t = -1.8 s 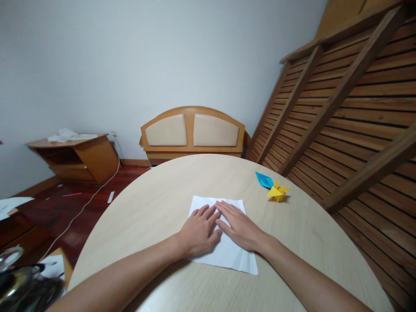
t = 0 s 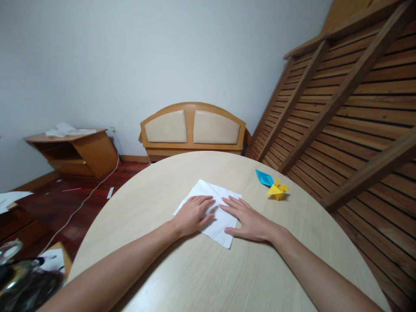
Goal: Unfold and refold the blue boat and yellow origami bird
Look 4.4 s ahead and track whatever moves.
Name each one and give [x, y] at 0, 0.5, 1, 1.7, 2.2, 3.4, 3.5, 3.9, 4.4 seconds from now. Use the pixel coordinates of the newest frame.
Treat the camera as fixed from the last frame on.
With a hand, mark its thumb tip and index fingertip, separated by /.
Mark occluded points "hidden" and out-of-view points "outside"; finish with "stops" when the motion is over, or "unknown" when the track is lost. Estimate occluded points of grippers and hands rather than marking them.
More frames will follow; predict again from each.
white paper sheet: [213, 210] [213, 210] [212, 209] [211, 206] [214, 200] [213, 194] [213, 193] [213, 194] [214, 196]
left hand: [214, 216]/[216, 202] [217, 227]/[217, 206] [216, 224]/[218, 206] [214, 217]/[217, 205] [216, 233]/[219, 221] [212, 216]/[214, 205] [211, 212]/[214, 196] [208, 210]/[216, 202] [207, 208]/[212, 204]
right hand: [225, 233]/[219, 206] [220, 231]/[217, 209] [222, 235]/[218, 209] [228, 244]/[218, 217] [226, 231]/[220, 212] [228, 209]/[227, 209] [228, 208]/[227, 209] [229, 208]/[222, 200] [225, 220]/[220, 215]

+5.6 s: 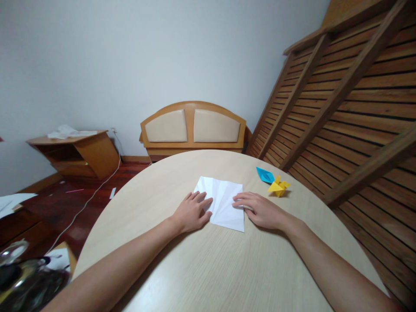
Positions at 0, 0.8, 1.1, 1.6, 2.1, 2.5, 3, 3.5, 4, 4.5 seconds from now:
white paper sheet: [220, 202] [220, 198] [221, 199] [220, 199] [219, 198] [219, 199] [219, 199] [217, 202] [211, 197] [210, 196]
left hand: [211, 214]/[213, 201] [212, 222]/[216, 202] [213, 222]/[219, 205] [215, 224]/[219, 204] [215, 227]/[224, 213] [216, 227]/[225, 215] [216, 228]/[227, 220] [218, 234]/[228, 225] [216, 224]/[225, 217] [216, 219]/[220, 217]
right hand: [248, 209]/[232, 207] [240, 210]/[233, 212] [232, 206]/[236, 211] [229, 211]/[221, 206] [227, 214]/[218, 208] [230, 211]/[222, 206] [233, 205]/[229, 196] [237, 201]/[237, 190] [224, 215]/[219, 203] [225, 223]/[219, 211]

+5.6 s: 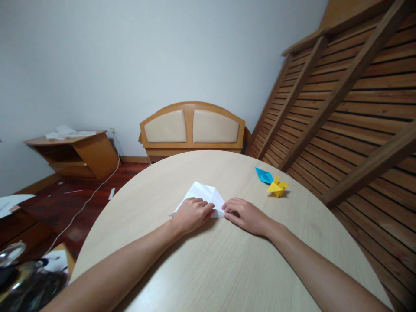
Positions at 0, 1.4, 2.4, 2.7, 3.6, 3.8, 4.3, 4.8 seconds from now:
white paper sheet: [203, 198] [211, 193] [215, 196] [216, 197] [219, 203] [220, 205] stops
left hand: [212, 211]/[210, 210] [205, 207]/[207, 195] [212, 217]/[212, 204] [214, 221]/[212, 207] [218, 233]/[223, 212] [217, 236]/[224, 215] [218, 236]/[225, 215] [217, 238]/[226, 218]
right hand: [225, 215]/[223, 216] [225, 227]/[216, 212] [226, 229]/[215, 220] [233, 210]/[222, 209] [233, 216]/[227, 217] [232, 211]/[225, 210] [227, 213]/[220, 198] [226, 214]/[221, 197]

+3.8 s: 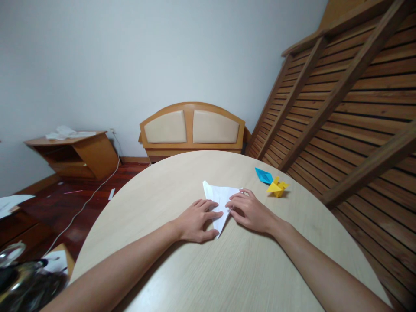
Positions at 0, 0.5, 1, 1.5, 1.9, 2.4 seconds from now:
right hand: [232, 211]/[226, 210] [228, 213]/[220, 198] [227, 214]/[222, 197] [231, 205]/[232, 190] [241, 195]/[237, 187] [226, 220]/[222, 197]

